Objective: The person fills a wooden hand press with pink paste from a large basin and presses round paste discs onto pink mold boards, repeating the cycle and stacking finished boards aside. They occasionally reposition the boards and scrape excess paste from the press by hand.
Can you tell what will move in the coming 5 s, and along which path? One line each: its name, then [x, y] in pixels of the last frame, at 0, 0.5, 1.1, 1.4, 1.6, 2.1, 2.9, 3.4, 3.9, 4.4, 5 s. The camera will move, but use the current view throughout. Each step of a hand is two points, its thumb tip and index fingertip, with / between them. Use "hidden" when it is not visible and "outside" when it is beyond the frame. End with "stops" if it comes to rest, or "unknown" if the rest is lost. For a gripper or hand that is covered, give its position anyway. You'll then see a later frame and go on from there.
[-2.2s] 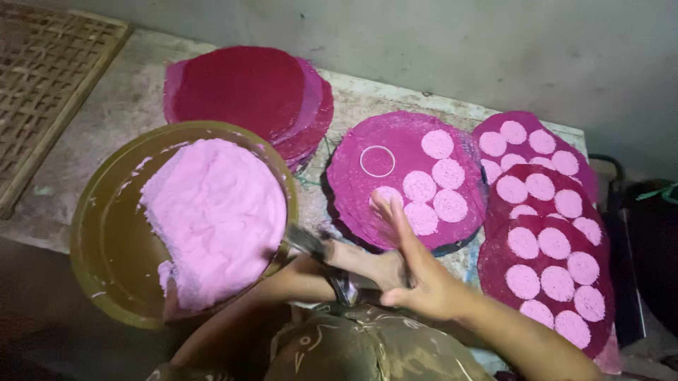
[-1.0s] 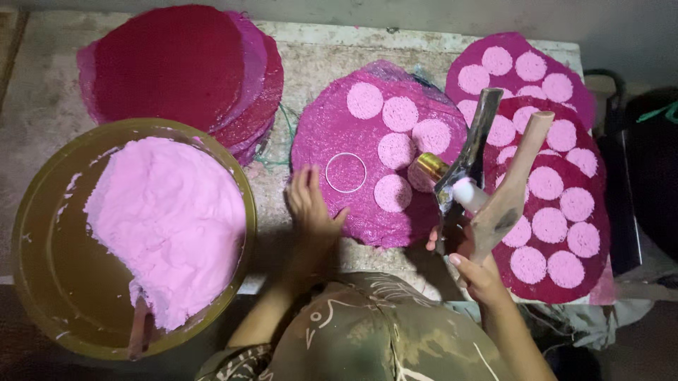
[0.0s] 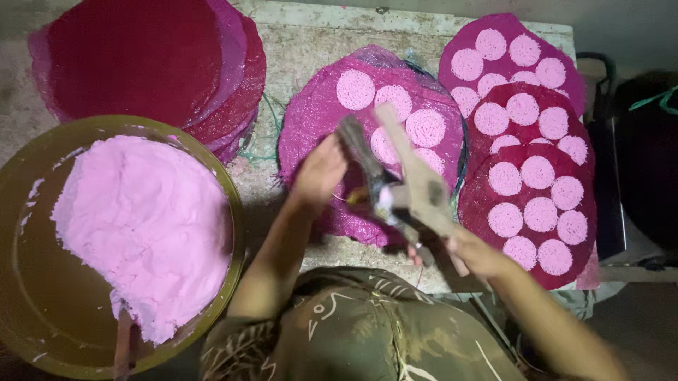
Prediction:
wooden hand press with brass cylinder: [405, 193] [369, 162] [357, 159] [351, 149] [339, 154] [351, 149] [439, 155] [503, 175] [509, 178] [489, 176] [500, 182]
thin white ring mold: [347, 183] [347, 183] [347, 183] [347, 183] [347, 183] [347, 183] [347, 179] [339, 136] [339, 152] [339, 152] [347, 159]
left hand: [335, 145]/[352, 131] [283, 125]/[288, 110] [276, 114]/[283, 114] [260, 93]/[275, 96] [244, 97]/[262, 102] [266, 92]/[279, 94] [356, 205]/[345, 147] [354, 159]/[325, 92] [294, 147]/[290, 135] [344, 203]/[302, 163] [349, 187]/[319, 140]
right hand: [447, 245]/[405, 230] [414, 165]/[417, 204] [386, 168]/[394, 200] [376, 164]/[386, 163] [364, 171]/[369, 171] [378, 163]/[382, 176] [468, 208]/[432, 193] [516, 227]/[479, 187] [519, 233]/[486, 194] [505, 235]/[469, 194] [512, 237]/[472, 198]

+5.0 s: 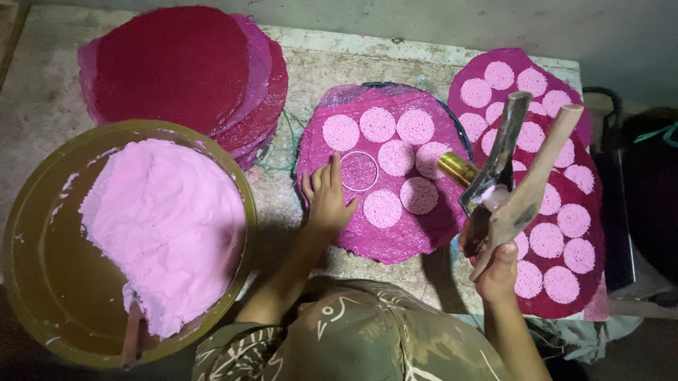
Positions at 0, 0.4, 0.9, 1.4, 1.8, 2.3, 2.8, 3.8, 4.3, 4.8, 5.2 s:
wooden hand press with brass cylinder: [502, 199] [455, 174] [371, 156] [379, 155] [358, 157] [368, 149] [375, 158] [494, 165] [231, 106] [217, 113] [217, 113]
thin white ring mold: [358, 171] [359, 173] [359, 173] [359, 173] [359, 173] [359, 173] [359, 173] [318, 211] [297, 267] [292, 267] [292, 267]
left hand: [358, 199]/[332, 153] [361, 179]/[324, 136] [273, 107]/[298, 119] [297, 107]/[310, 121] [273, 101]/[291, 117] [288, 100]/[303, 116] [326, 145]/[321, 134] [329, 231]/[296, 183] [314, 275]/[296, 241] [303, 267]/[293, 240] [327, 176]/[319, 152]
right hand: [513, 251]/[476, 214] [478, 216]/[449, 218] [391, 164]/[400, 172] [395, 166]/[420, 169] [374, 166]/[388, 172] [385, 158]/[400, 166] [396, 176]/[401, 172] [497, 212]/[476, 204] [237, 138]/[249, 109] [400, 143]/[402, 121] [470, 187]/[474, 186]

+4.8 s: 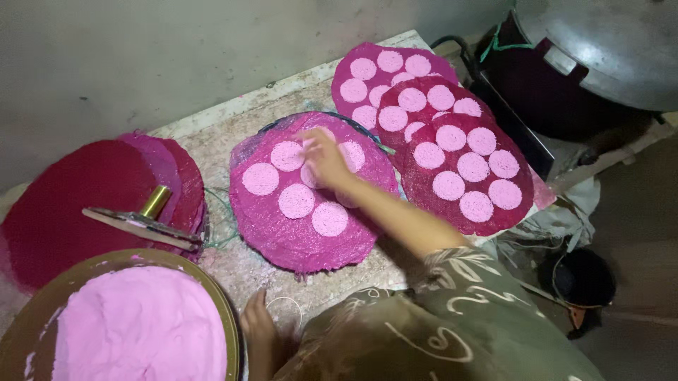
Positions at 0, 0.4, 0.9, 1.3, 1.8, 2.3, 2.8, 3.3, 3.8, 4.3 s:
magenta mesh sheet with paste discs: [312, 190] [316, 189] [314, 190] [310, 188] [329, 177] [461, 194] [461, 184] stops
left hand: [290, 309]/[269, 291] [260, 219]/[243, 204] [255, 202]/[230, 185] [246, 196]/[234, 173] [266, 174]/[262, 143] [411, 158]/[425, 132] [421, 135]/[433, 113] [273, 240]/[234, 237] [275, 327]/[254, 316] [269, 317]/[261, 311]
right hand: [305, 160]/[296, 143] [384, 161]/[387, 159] [368, 165]/[377, 158] [367, 157]/[373, 152] [396, 147]/[398, 145] [540, 194]/[539, 195] [539, 222]/[544, 214] [376, 189]/[369, 170] [251, 221]/[241, 202] [155, 235]/[151, 218]

